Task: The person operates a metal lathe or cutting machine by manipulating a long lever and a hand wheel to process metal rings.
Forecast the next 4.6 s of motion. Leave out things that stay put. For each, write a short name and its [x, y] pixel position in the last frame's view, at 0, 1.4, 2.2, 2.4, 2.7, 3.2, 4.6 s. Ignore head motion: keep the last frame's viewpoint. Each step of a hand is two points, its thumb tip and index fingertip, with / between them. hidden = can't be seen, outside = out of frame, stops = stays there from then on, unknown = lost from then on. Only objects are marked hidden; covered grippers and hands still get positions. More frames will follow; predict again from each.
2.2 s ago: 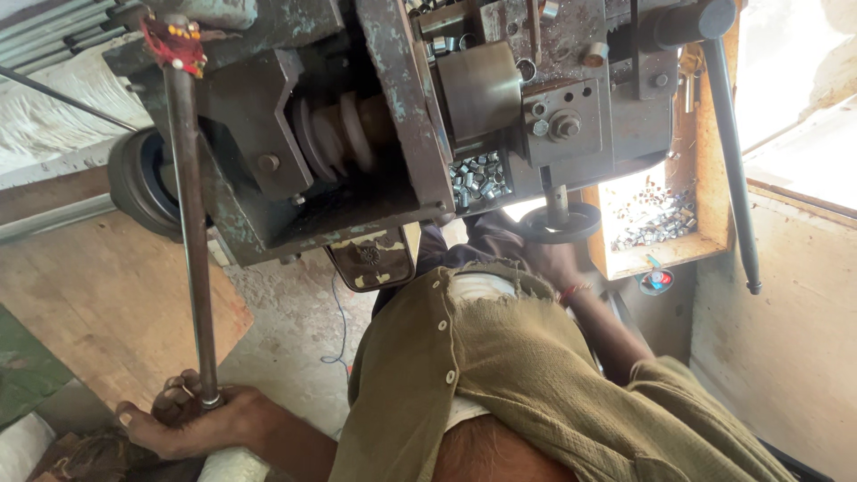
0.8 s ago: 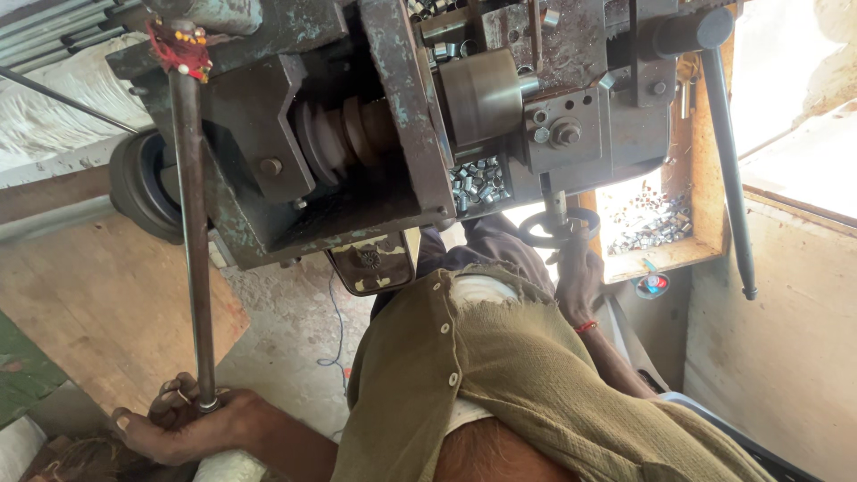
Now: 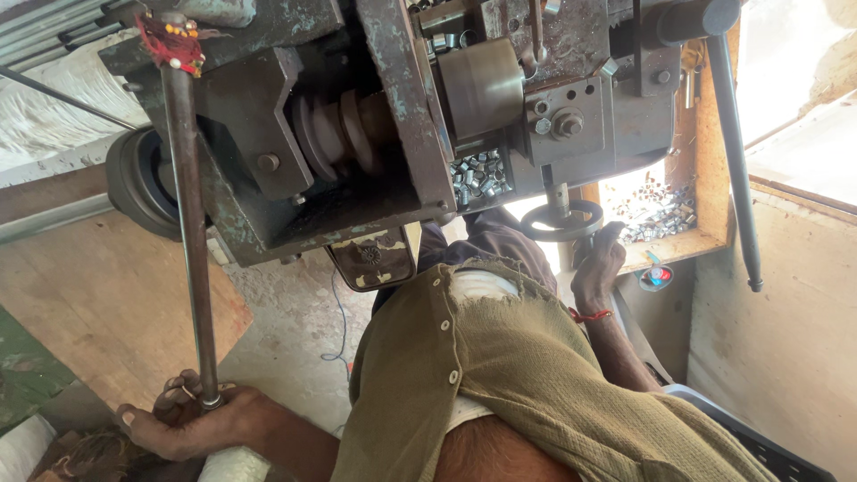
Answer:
right hand: [623, 224]/[581, 246] [573, 220]/[564, 215] [615, 230]/[580, 258] [620, 227]/[582, 250] [578, 232]/[562, 251] [550, 254]/[541, 256] [611, 232]/[577, 252]

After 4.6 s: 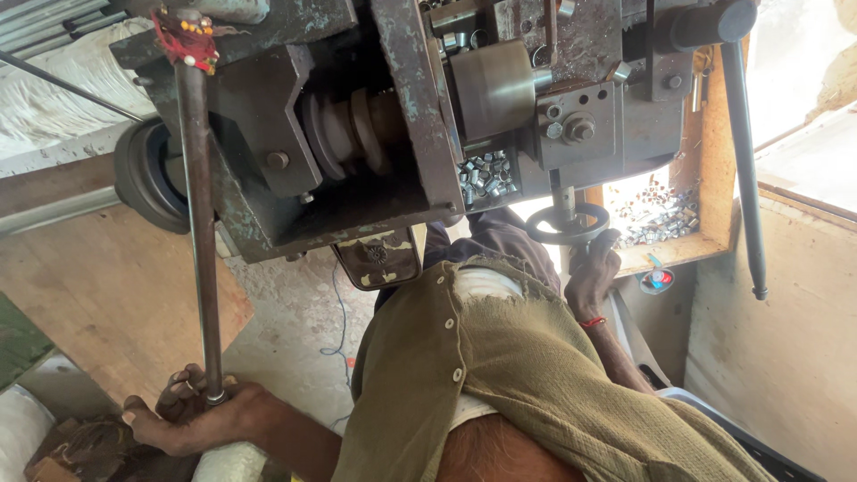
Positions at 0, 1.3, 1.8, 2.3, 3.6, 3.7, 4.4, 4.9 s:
long metal lever with red cloth: [202, 225] [198, 226] [203, 227] [203, 223] [195, 229] [196, 230] [218, 232] [214, 230]
left hand: [128, 418]/[130, 393] [139, 425]/[149, 393] [128, 419]/[131, 393] [128, 415]/[134, 388] [127, 418]/[137, 389] [128, 420]/[139, 387] [181, 389]/[139, 398] [137, 409]/[150, 385]
right hand: [614, 234]/[579, 253] [546, 231]/[545, 222] [577, 232]/[570, 221] [596, 229]/[570, 250] [573, 244]/[559, 249] [541, 242]/[535, 242] [572, 228]/[563, 221] [607, 231]/[574, 250]

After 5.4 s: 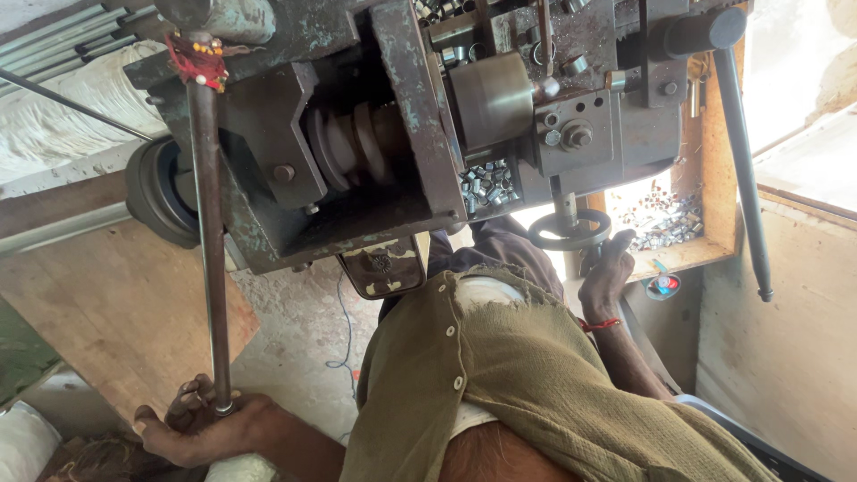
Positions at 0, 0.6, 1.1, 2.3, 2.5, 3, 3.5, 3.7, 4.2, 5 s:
left hand: [141, 428]/[148, 401] [137, 426]/[143, 397] [157, 436]/[159, 401] [146, 427]/[147, 401] [145, 426]/[155, 402] [140, 423]/[149, 398] [160, 431]/[162, 396] [147, 432]/[148, 399] [143, 428]/[154, 401] [142, 422]/[153, 396]
right hand: [635, 235]/[591, 255] [588, 235]/[582, 237] [557, 232]/[562, 226] [622, 234]/[586, 258] [631, 232]/[591, 255] [548, 225]/[548, 226] [556, 234]/[557, 228] [537, 240]/[544, 229] [552, 252]/[546, 251] [633, 240]/[591, 263]

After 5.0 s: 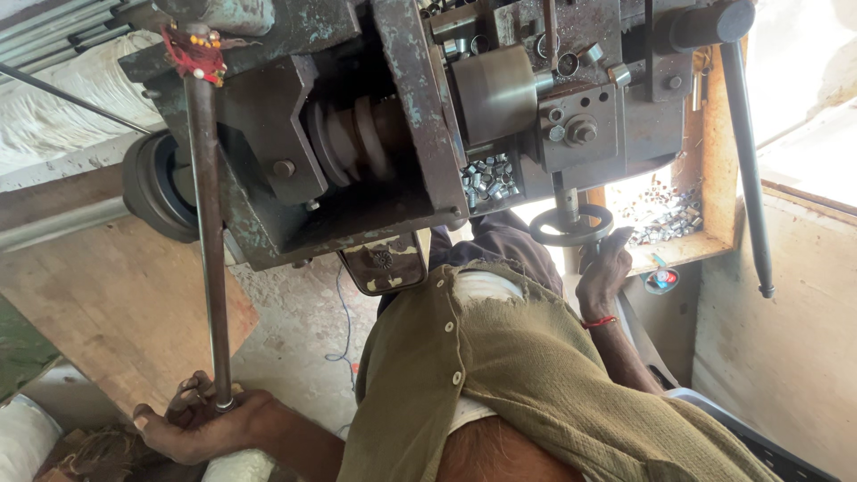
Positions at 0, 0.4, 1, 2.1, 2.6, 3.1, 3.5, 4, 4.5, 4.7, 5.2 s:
long metal lever with red cloth: [210, 238] [210, 237] [233, 239] [214, 240] [210, 240] [212, 240] [209, 237] [213, 235] [205, 240] stops
black hand wheel: [570, 224] [570, 223] [588, 218] [569, 225] stops
left hand: [141, 420]/[152, 393] [143, 422]/[159, 396] [174, 415]/[171, 394] [143, 416]/[160, 397] [145, 415]/[153, 394] [142, 416]/[152, 393] [139, 423]/[147, 393] [137, 423]/[147, 400] stops
right hand: [633, 233]/[591, 256] [629, 225]/[590, 249] [574, 257]/[566, 252] [590, 239]/[566, 258] [629, 231]/[588, 255] [545, 238]/[544, 242] [543, 254]/[541, 253] [545, 245]/[539, 232] [572, 243]/[560, 249] [608, 236]/[575, 251] [627, 231]/[588, 250]

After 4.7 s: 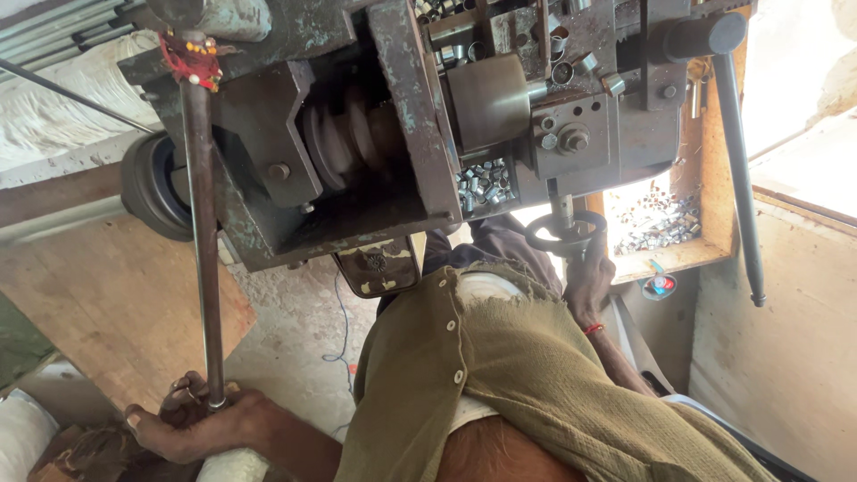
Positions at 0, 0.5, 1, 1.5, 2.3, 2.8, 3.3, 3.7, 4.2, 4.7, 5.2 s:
left hand: [134, 420]/[142, 398] [130, 421]/[138, 397] [132, 420]/[138, 399] [150, 426]/[154, 396] [131, 424]/[138, 398] [133, 417]/[138, 398] [134, 422]/[154, 399] [133, 423]/[138, 399] [178, 415]/[160, 402] [134, 421]/[146, 399] [134, 421]/[135, 401]
right hand: [607, 241]/[573, 255] [625, 236]/[587, 255] [527, 237]/[527, 246] [544, 235]/[548, 230] [543, 253]/[544, 250] [615, 235]/[575, 257] [631, 228]/[588, 250] [543, 228]/[543, 228] [557, 229]/[562, 222] [568, 227]/[562, 222] [606, 235]/[572, 254]

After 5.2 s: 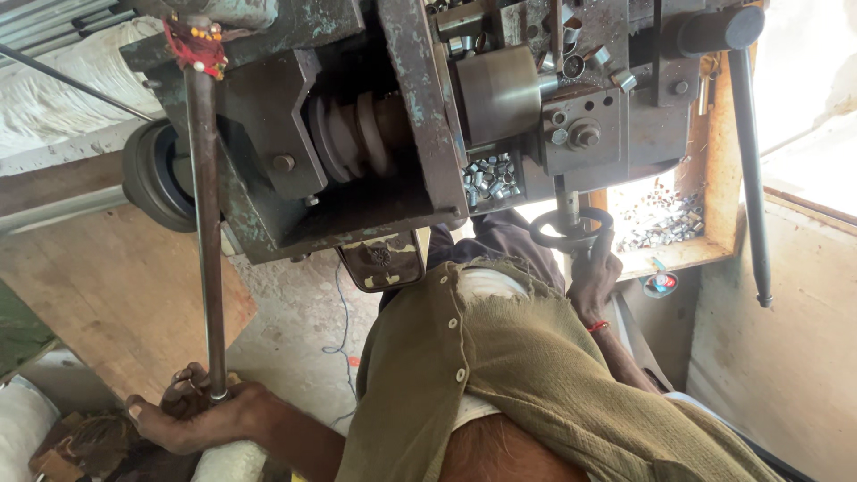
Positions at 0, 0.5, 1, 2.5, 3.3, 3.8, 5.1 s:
right hand: [613, 236]/[577, 253] [637, 232]/[593, 253] [543, 229]/[544, 231] [611, 237]/[577, 256] [623, 229]/[588, 248] [585, 243]/[573, 248] [617, 239]/[578, 253]

